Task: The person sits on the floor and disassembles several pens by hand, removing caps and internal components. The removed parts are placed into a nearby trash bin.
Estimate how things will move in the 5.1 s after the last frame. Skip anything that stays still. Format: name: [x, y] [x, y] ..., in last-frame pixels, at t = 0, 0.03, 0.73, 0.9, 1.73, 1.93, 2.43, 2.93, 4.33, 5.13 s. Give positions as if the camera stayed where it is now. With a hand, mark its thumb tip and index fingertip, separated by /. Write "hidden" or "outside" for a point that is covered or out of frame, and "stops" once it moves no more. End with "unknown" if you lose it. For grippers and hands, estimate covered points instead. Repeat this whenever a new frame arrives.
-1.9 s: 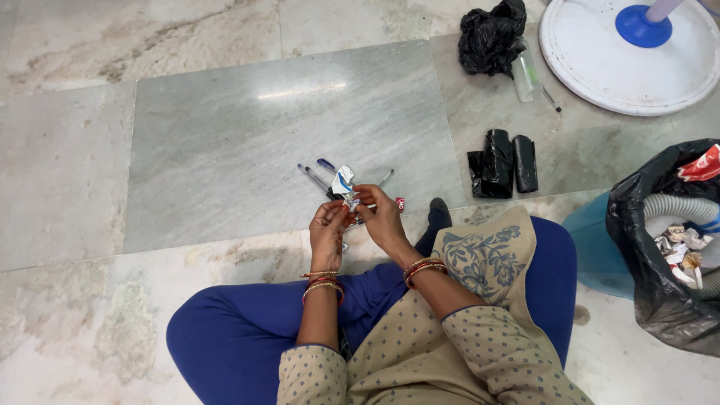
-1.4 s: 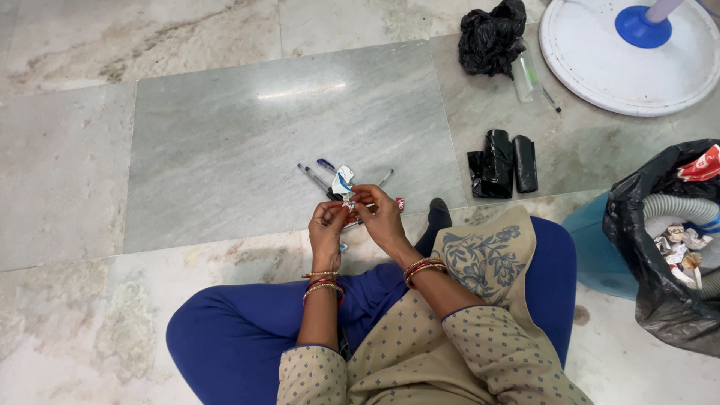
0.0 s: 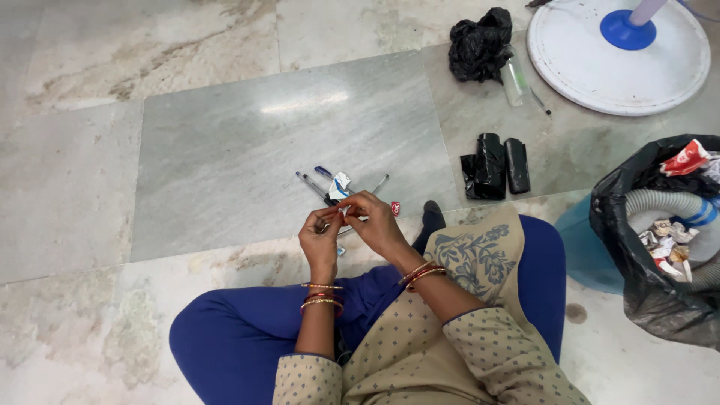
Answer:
small white wrapper scrap: [343, 211] [344, 211] [412, 166] [470, 146] outside outside hidden hidden hidden hidden
left hand: [339, 213]/[335, 209] [339, 213]/[334, 209] [405, 165]/[406, 156] [464, 154]/[464, 137] outside outside outside [654, 196]/[648, 168] [352, 231]/[352, 228] [335, 243]/[339, 239]
right hand: [346, 218]/[340, 205] [346, 218]/[339, 205] [427, 163]/[423, 151] [482, 143]/[484, 134] outside outside outside [673, 165]/[674, 150] [356, 230]/[346, 224] [360, 248]/[349, 234]

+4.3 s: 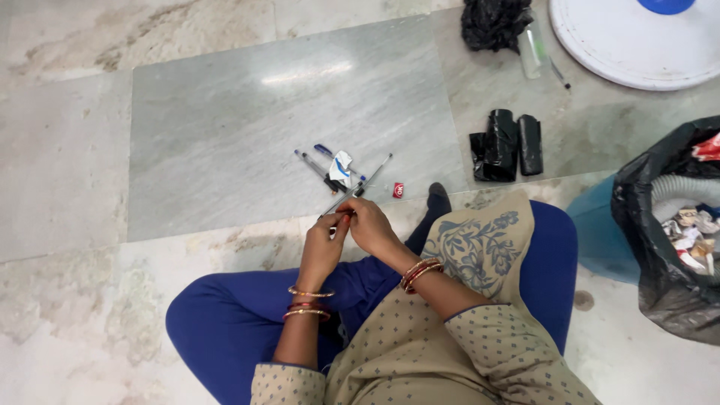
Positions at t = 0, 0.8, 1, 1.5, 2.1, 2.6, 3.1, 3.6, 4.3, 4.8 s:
small blue and white paper scrap: [341, 232] [341, 232] [341, 232] [344, 232] [344, 229] [344, 228] [343, 218] [348, 209] stops
left hand: [347, 217]/[348, 213] [333, 227]/[338, 222] [335, 228]/[338, 221] [339, 230]/[343, 219] [345, 237]/[339, 211] [342, 233]/[337, 208] [342, 220]/[335, 199] [348, 213]/[342, 194] [353, 216]/[351, 204] [345, 211]/[342, 204]
right hand: [352, 215]/[342, 209] [359, 231]/[348, 217] [358, 232]/[348, 218] [355, 233]/[344, 219] [357, 237]/[345, 220] [356, 233]/[345, 217] [352, 221]/[347, 208] [356, 210]/[353, 204] [362, 204]/[360, 200] [354, 216]/[350, 202]

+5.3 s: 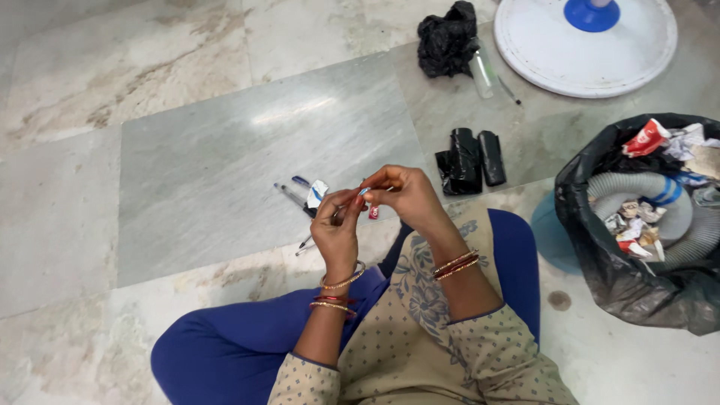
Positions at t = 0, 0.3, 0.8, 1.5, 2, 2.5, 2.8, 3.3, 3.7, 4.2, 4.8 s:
small blue and white paper scrap: [364, 191] [412, 163] [577, 147] hidden hidden hidden hidden hidden hidden hidden hidden
left hand: [359, 198]/[358, 192] [406, 169]/[405, 160] [558, 178]/[576, 139] [587, 214]/[634, 180] [578, 352]/[601, 364] [587, 389]/[599, 387] [515, 323]/[521, 310] [357, 232]/[355, 218] stops
right hand: [366, 196]/[364, 187] [412, 166]/[415, 159] [569, 151]/[581, 143] [677, 204]/[686, 187] [653, 193]/[658, 164] [552, 164]/[541, 147] [453, 166]/[439, 156] [375, 194]/[367, 192] [376, 211]/[367, 202] [377, 216]/[370, 207] [376, 218]/[370, 213]

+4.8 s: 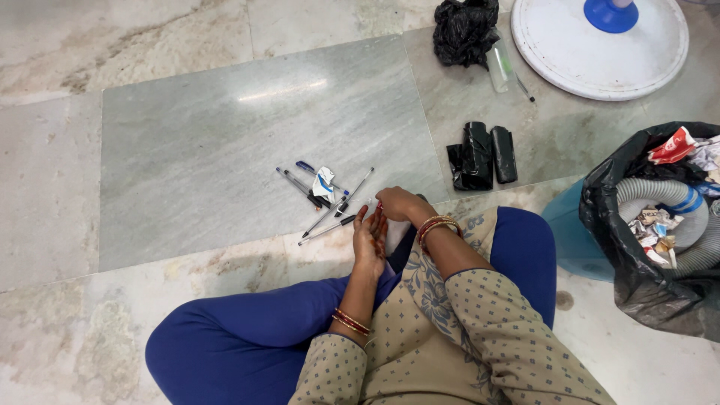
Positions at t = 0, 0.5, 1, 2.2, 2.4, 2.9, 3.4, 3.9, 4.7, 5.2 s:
small red paper scrap: [379, 205] hidden hidden [464, 148] [517, 146] [642, 178] [643, 199] [644, 219] stops
left hand: [369, 219]/[368, 206] [368, 217]/[367, 204] [362, 214]/[367, 201] [470, 185]/[473, 157] [528, 188]/[528, 154] [648, 213]/[656, 175] [614, 205]/[626, 173] [448, 171]/[461, 158] [293, 213]/[294, 212] [285, 233]/[285, 237]
right hand: [388, 206]/[380, 201] [390, 208]/[379, 201] [388, 200]/[381, 192] [484, 145]/[478, 134] [540, 146]/[536, 135] [664, 179]/[671, 166] [647, 164]/[656, 147] [508, 144]/[497, 137] [342, 205]/[336, 207] [360, 215]/[343, 207]

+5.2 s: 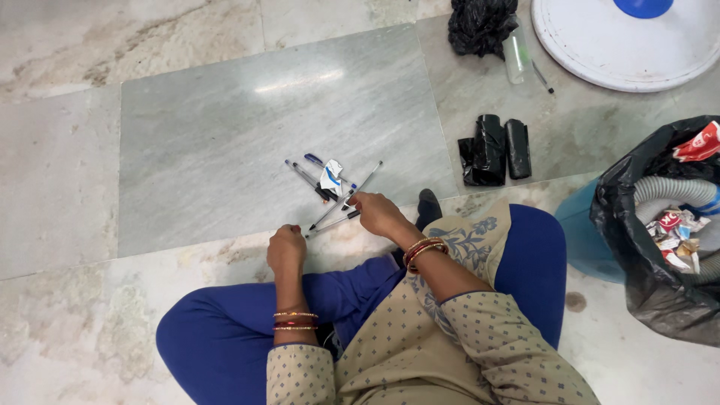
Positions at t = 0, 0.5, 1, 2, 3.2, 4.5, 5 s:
clear pen with black cap: [334, 224] [334, 224] [336, 222] [338, 220] [343, 188] [464, 149] [618, 157]
left hand: [296, 226]/[297, 230] [300, 226]/[300, 231] [301, 226]/[302, 231] [303, 221]/[301, 227] [306, 203]/[311, 198] [412, 226]/[387, 178] [543, 249]/[520, 179]
right hand: [369, 210]/[353, 202] [374, 212]/[359, 199] [373, 210]/[362, 197] [373, 210]/[363, 198] [374, 174]/[371, 167] [487, 125]/[493, 103] [650, 143]/[670, 125]

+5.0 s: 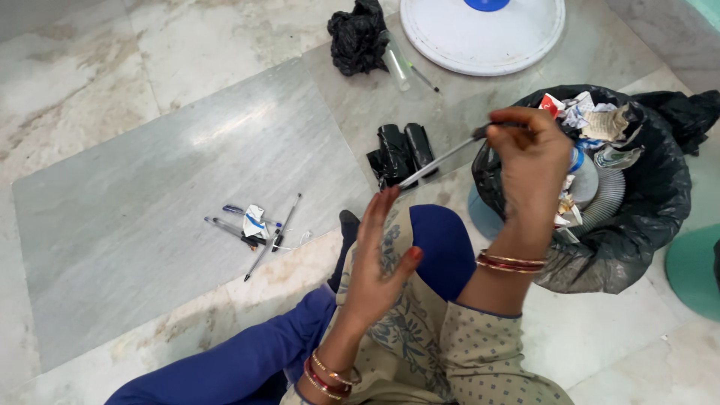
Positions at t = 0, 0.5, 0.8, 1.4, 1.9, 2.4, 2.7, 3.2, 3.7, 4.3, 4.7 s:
clear pen with black cap: [447, 156] [563, 159] [577, 167] hidden hidden hidden hidden hidden hidden hidden hidden
left hand: [422, 249]/[387, 191] [528, 244]/[502, 174] [553, 249]/[534, 175] [552, 253]/[540, 185] [477, 213]/[463, 177] [338, 206]/[326, 186] [266, 223]/[259, 210] [256, 247]/[257, 239] [271, 260]/[271, 246] [274, 257]/[274, 253] [278, 251]/[275, 246]
right hand: [488, 132]/[496, 114] [604, 143]/[617, 130] [614, 155]/[627, 146] [614, 158]/[626, 150] [528, 124]/[539, 106] [357, 155]/[357, 138] [307, 186]/[305, 172] [284, 231]/[282, 222] [311, 244]/[305, 241] [321, 255]/[314, 250] [305, 263]/[289, 242]

